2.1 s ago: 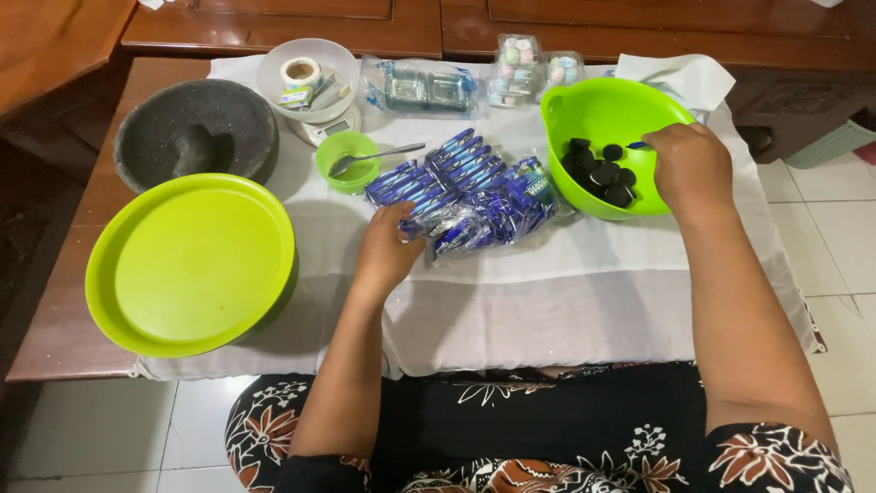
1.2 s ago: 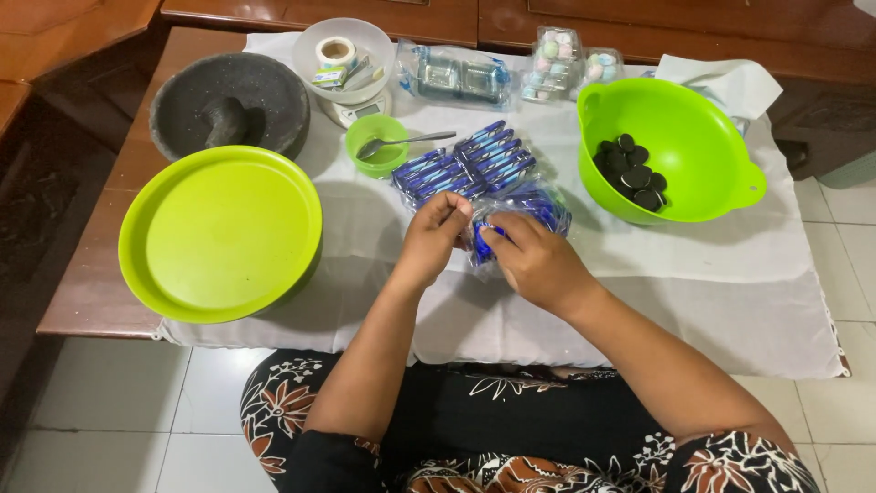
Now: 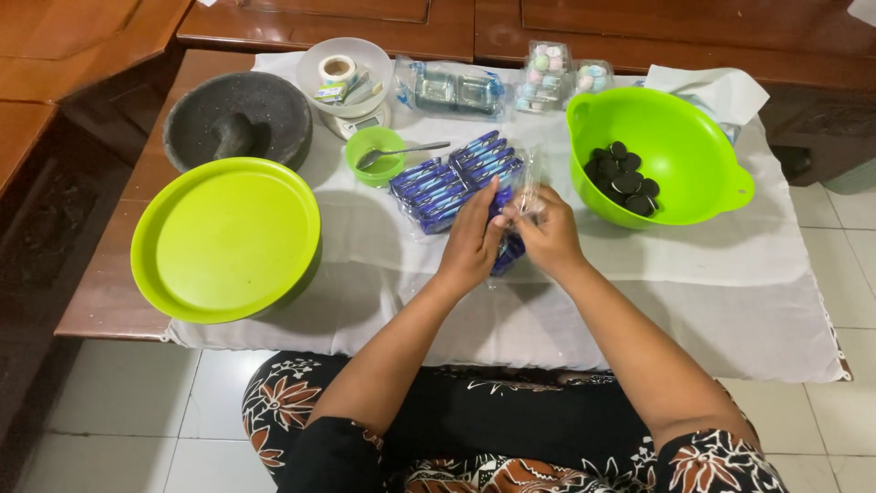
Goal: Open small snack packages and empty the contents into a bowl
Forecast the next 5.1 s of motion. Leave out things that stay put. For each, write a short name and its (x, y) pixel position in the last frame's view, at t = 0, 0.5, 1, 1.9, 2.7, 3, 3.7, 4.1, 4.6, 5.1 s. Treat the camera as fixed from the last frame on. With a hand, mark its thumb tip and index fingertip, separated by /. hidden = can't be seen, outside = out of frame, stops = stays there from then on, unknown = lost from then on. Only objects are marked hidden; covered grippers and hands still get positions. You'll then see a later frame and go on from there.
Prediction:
clear plastic bag of empty blue wrappers: (511, 233) (489, 248) (490, 258) (480, 265) (492, 255) (492, 261) (482, 248) (472, 248) (492, 282) (475, 291)
left hand: (502, 219)/(497, 178) (479, 215)/(487, 218) (473, 221)/(483, 231) (462, 223)/(470, 225) (477, 231)/(474, 208) (481, 229)/(482, 214) (472, 232)/(476, 229) (463, 207)/(480, 224) (524, 257)/(513, 271) (507, 251)/(514, 218)
right hand: (505, 209)/(513, 214) (482, 256)/(493, 245) (488, 250)/(489, 247) (483, 254)/(491, 248) (548, 202)/(542, 213) (491, 252)/(520, 155) (509, 203)/(532, 164) (468, 263)/(491, 237) (545, 183)/(536, 202) (536, 179)/(540, 187)

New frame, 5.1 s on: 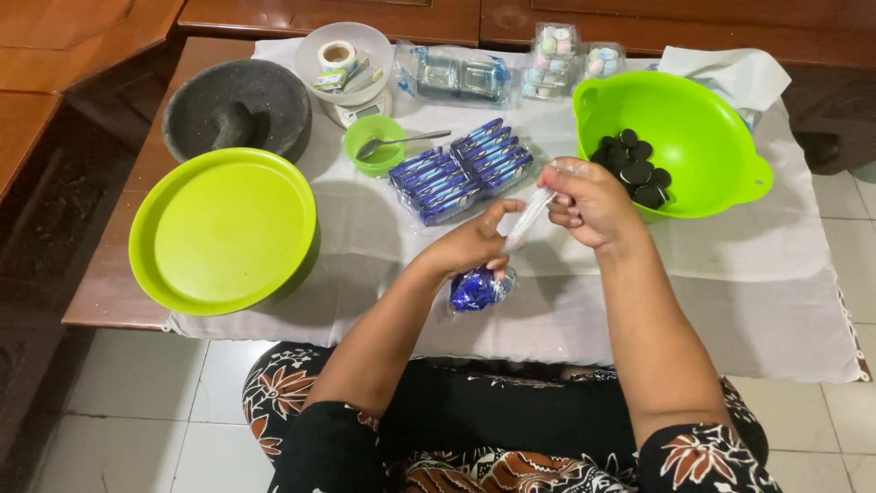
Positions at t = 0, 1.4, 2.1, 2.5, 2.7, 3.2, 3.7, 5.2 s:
clear plastic bag of empty blue wrappers: (482, 283) (487, 247) (480, 254) (473, 254) (479, 255) (491, 257) (478, 264) (496, 284)
left hand: (515, 244)/(523, 210) (488, 235)/(476, 239) (487, 220)/(480, 225) (475, 217)/(478, 221) (482, 224)/(488, 222) (485, 236)/(491, 214) (474, 236)/(485, 218) (511, 254)/(513, 247)
right hand: (544, 169)/(548, 177) (491, 225)/(492, 227) (487, 240)/(493, 240) (489, 243)/(491, 230) (488, 230)/(491, 226) (493, 224)/(492, 223) (494, 228)/(495, 228) (504, 236)/(503, 244)

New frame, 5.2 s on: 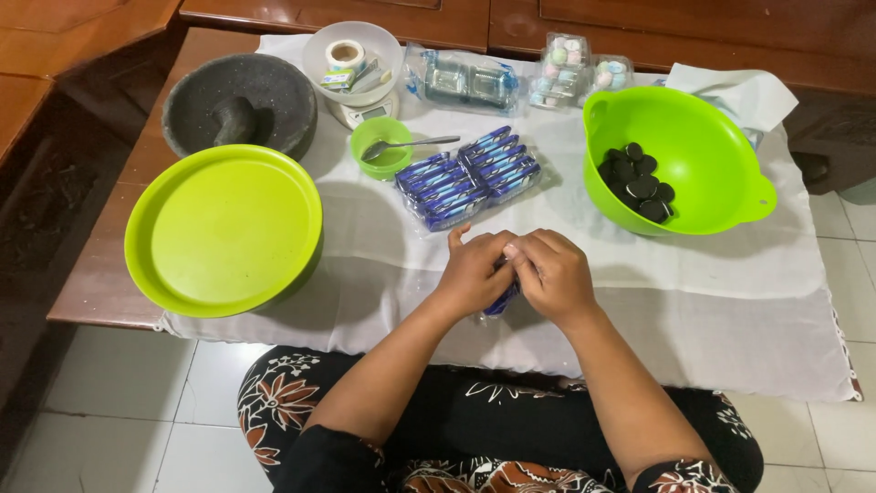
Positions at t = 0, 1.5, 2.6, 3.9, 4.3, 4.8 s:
clear plastic bag of empty blue wrappers: (500, 292) (495, 63) (503, 68) stops
clear multipack of blue cookie packets: (467, 177) (467, 177) (467, 177) (512, 220) (533, 228) (541, 215)
left hand: (515, 262)/(518, 255) (492, 230)/(496, 220) (490, 228)/(493, 221) (440, 215)/(434, 199) (455, 211)/(450, 206) (480, 220)/(483, 204)
right hand: (511, 244)/(509, 252) (494, 95)/(505, 36) (486, 91)/(508, 38) (564, 254)/(583, 228) (484, 264)/(479, 225) (506, 227)/(505, 189)

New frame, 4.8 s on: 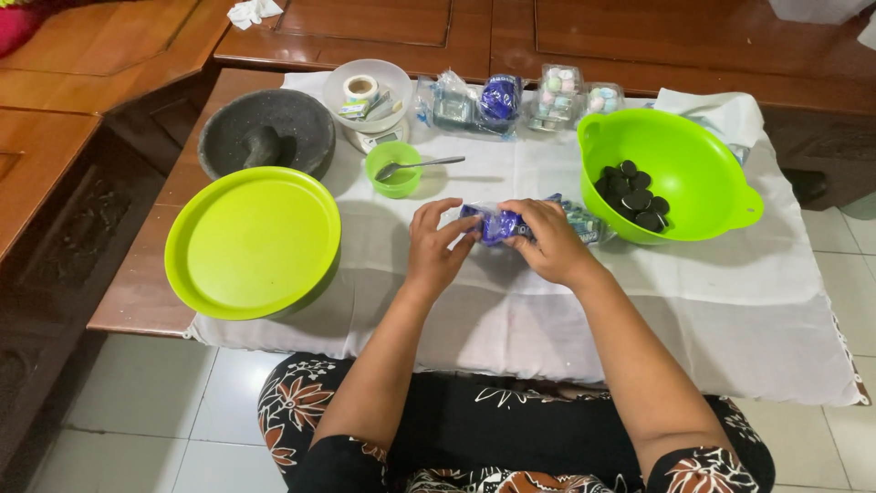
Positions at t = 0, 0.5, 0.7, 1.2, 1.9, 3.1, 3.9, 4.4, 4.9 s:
clear multipack of blue cookie packets: (531, 225) (507, 244) (501, 232) (494, 230) (502, 231) (500, 237) stops
left hand: (477, 234)/(480, 219) (468, 236)/(460, 232) (439, 234)/(440, 240) (420, 221)/(419, 225) (445, 237)/(442, 229) (434, 230)/(436, 238) (423, 223)/(426, 239) (445, 240)/(442, 229) (433, 229)/(429, 230)
right hand: (502, 239)/(500, 205) (481, 204)/(458, 186) (455, 213)/(444, 196) (437, 239)/(437, 228) (441, 224)/(445, 224) (440, 240)/(437, 230) (432, 242)/(431, 236) (436, 226)/(437, 224) (460, 206)/(461, 215)

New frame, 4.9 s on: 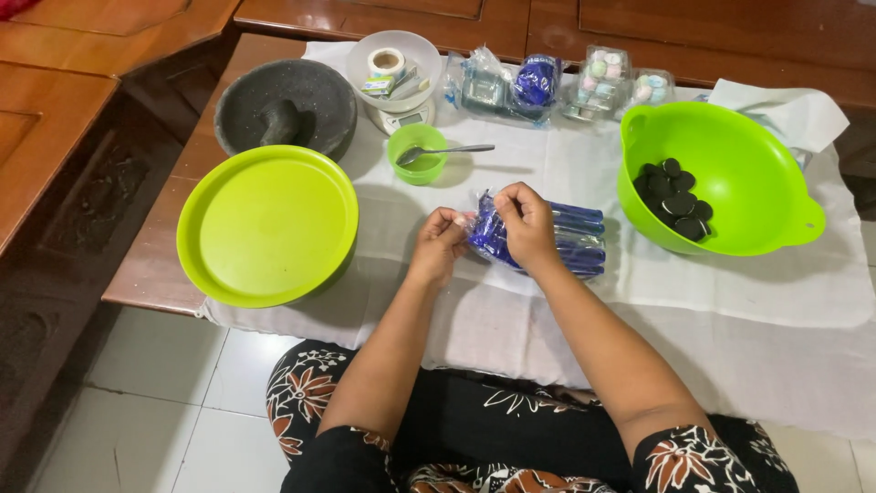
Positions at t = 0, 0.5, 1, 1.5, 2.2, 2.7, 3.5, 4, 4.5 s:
clear multipack of blue cookie packets: (537, 236) (537, 237) (541, 243) (536, 243) (543, 244) (545, 244) (534, 236) (556, 258) (632, 280)
left hand: (464, 217)/(460, 217) (452, 217)/(449, 219) (471, 240)/(470, 229) (458, 225)/(462, 228) (472, 226)/(491, 225) (473, 222)/(478, 243) (500, 227)/(478, 230) (472, 215)/(464, 214) (440, 202)/(435, 201)
right hand: (497, 195)/(496, 205) (509, 192)/(510, 202) (462, 240)/(467, 222) (486, 217)/(478, 214) (495, 194)/(486, 192) (519, 189)/(512, 186) (534, 275)/(533, 192) (567, 304)/(568, 220) (633, 320)/(638, 243)

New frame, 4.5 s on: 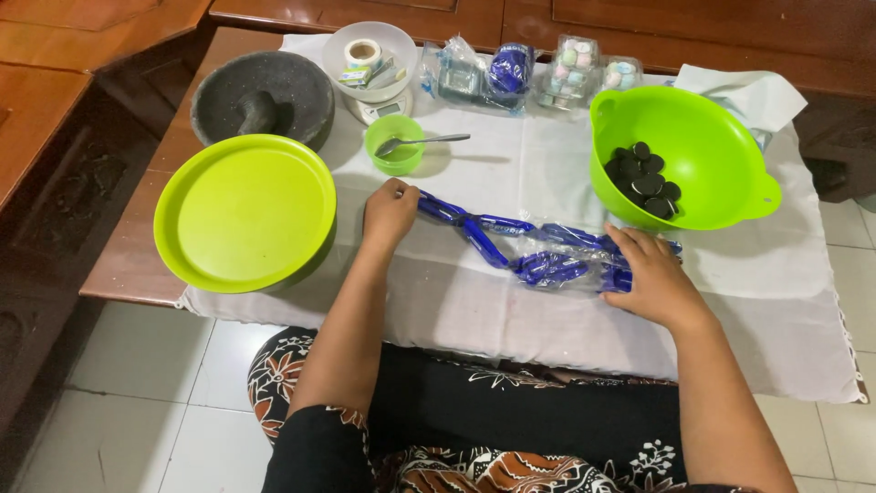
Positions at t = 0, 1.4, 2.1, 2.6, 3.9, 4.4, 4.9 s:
clear multipack of blue cookie packets: (602, 262) (624, 275) (639, 275) (639, 277) (649, 277) stops
strip of linked blue cookie packets: (482, 233) (457, 240) (445, 241) (427, 235) (421, 227) stops
left hand: (415, 192)/(411, 192) (415, 227)/(419, 223) (501, 268)/(521, 258) (497, 275)/(501, 230) (478, 264)/(494, 254) (480, 263)/(496, 253) (486, 260)/(503, 250)
right hand: (606, 301)/(608, 227) (615, 291)/(616, 245) (607, 292)/(602, 241) (609, 291)/(605, 248) (523, 264)/(516, 240) (540, 268)/(548, 223) (512, 258)/(509, 256)

